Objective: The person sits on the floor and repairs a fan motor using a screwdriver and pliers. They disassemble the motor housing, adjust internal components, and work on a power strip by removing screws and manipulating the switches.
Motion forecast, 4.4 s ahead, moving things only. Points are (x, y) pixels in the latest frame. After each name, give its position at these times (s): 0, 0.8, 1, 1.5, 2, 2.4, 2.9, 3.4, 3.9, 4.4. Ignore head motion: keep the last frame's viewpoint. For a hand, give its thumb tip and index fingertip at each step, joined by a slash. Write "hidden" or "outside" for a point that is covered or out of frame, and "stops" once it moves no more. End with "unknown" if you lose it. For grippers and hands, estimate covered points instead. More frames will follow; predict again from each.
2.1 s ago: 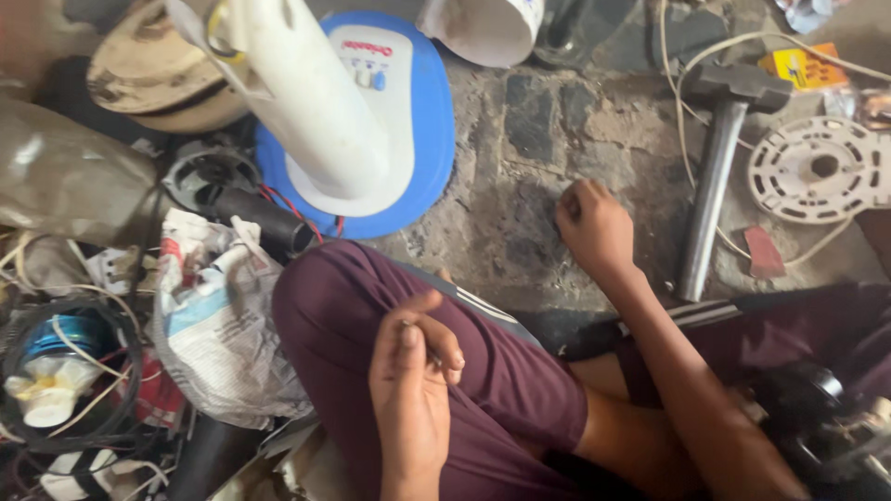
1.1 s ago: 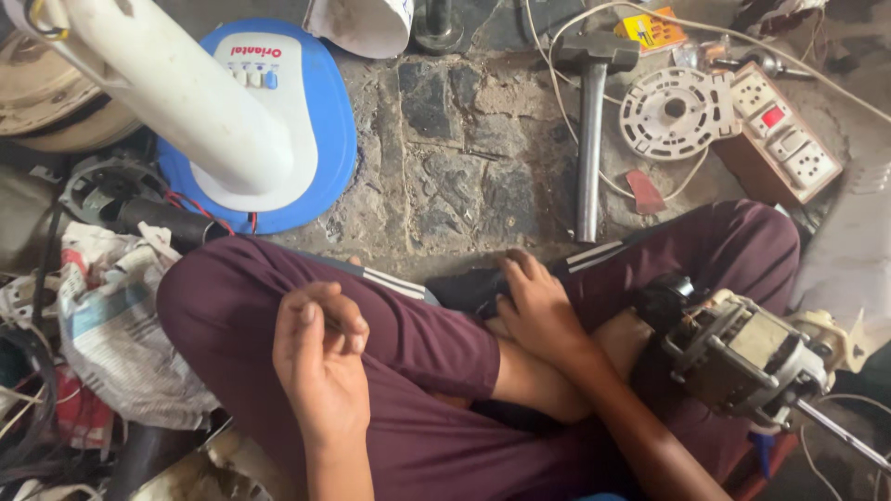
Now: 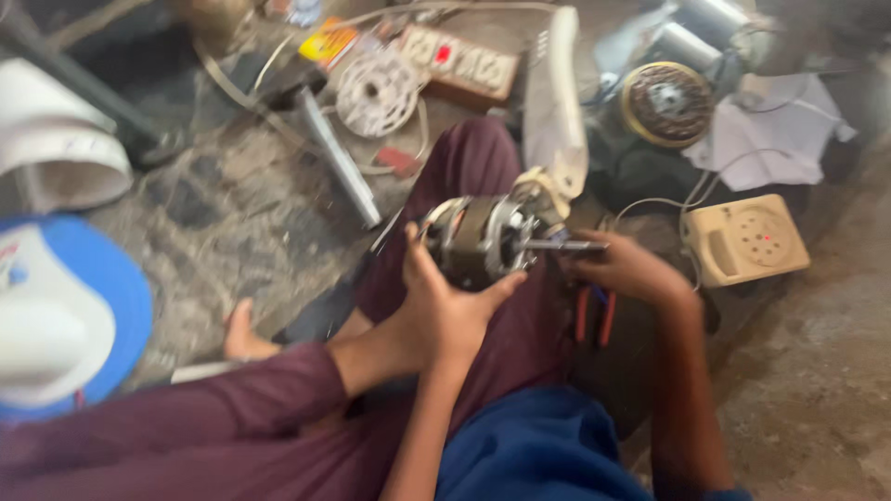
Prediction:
metal fan motor with white plastic neck: (473, 239) (533, 239) (528, 233) (541, 238) (551, 166) (578, 92) (571, 118) (543, 182) (472, 210) (424, 204)
small white bottle with blue nozzle: hidden (636, 253) (674, 293) (645, 320) (667, 301) stops
left hand: (522, 278)/(407, 226) (557, 287)/(459, 222) (554, 274)/(460, 219) (550, 257)/(494, 209) (560, 176)/(501, 126) (598, 98)/(532, 43) (605, 116)/(533, 57) (584, 194)/(526, 139) (505, 224)/(456, 166) (358, 262)/(369, 239)
right hand: (578, 266)/(573, 243) (637, 262)/(660, 245) (689, 294)/(709, 275) (634, 280)/(651, 270) (606, 273)/(601, 262) (579, 283)/(579, 276) (629, 235)/(626, 230) (580, 241)/(573, 245) (583, 207)/(535, 199) (570, 222)/(558, 241)

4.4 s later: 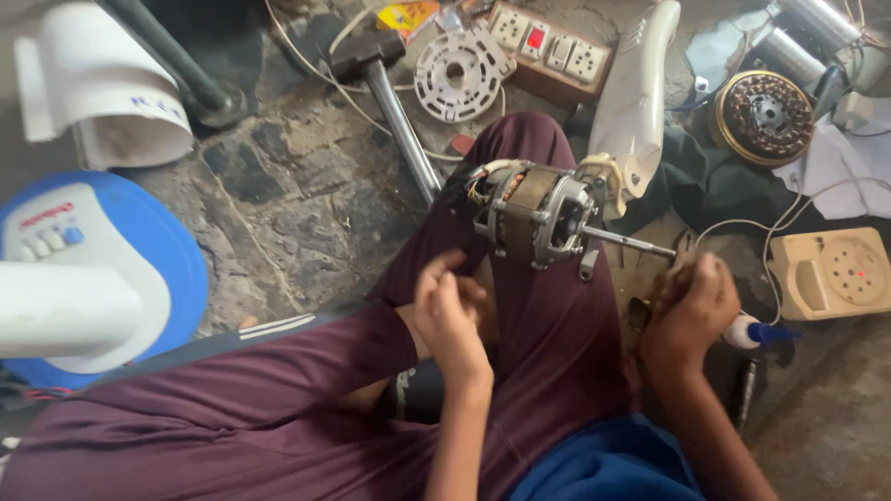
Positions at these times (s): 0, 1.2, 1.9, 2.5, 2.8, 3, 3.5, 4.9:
left hand: (455, 270)/(464, 245) (508, 270)/(502, 264) (505, 263)/(505, 263) (507, 261)/(506, 264) (507, 263)/(505, 263) (507, 265)/(500, 259) (511, 269)/(503, 262) (514, 259)/(502, 254)
right hand: (697, 252)/(679, 271) (545, 285)/(549, 274) (546, 278)/(545, 274) (548, 277)/(548, 272) (546, 278)/(546, 274) (549, 278)/(548, 272) (565, 270)/(552, 267) (563, 267)/(565, 258)

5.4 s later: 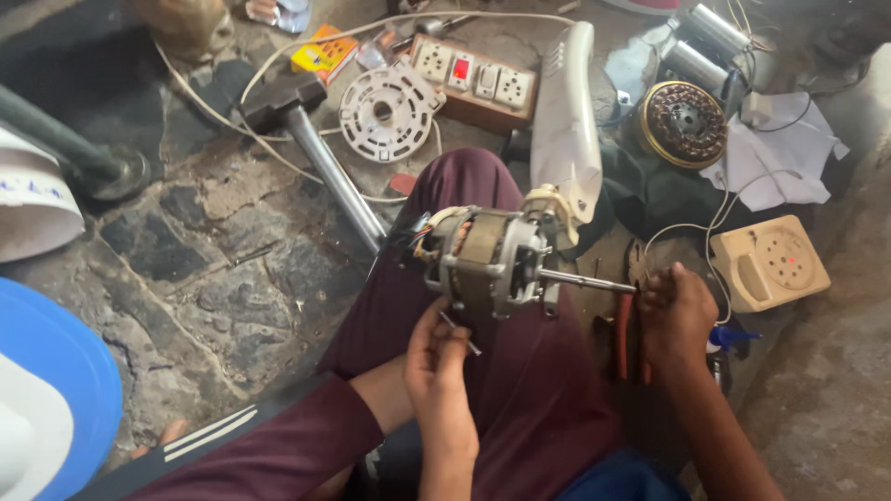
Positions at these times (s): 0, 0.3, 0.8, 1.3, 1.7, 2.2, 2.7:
metal fan motor with white plastic neck: (487, 262) (487, 262) (487, 262) (487, 262) (527, 258) (643, 271) (681, 288)
long thin metal bolt: (461, 334) (473, 339) (488, 344) (497, 359) (510, 348) (621, 350) (665, 354)
left hand: (461, 332)/(449, 301) (475, 337)/(458, 307) (491, 346)/(473, 312) (496, 359)/(479, 321) (507, 348)/(489, 309) (630, 346)/(599, 290) (672, 350)/(644, 296)
right hand: (673, 265)/(665, 272) (632, 279)/(628, 275) (628, 297)/(626, 286) (704, 242)/(649, 241) (524, 319)/(560, 216) (660, 313)/(661, 250) (699, 334)/(675, 293)

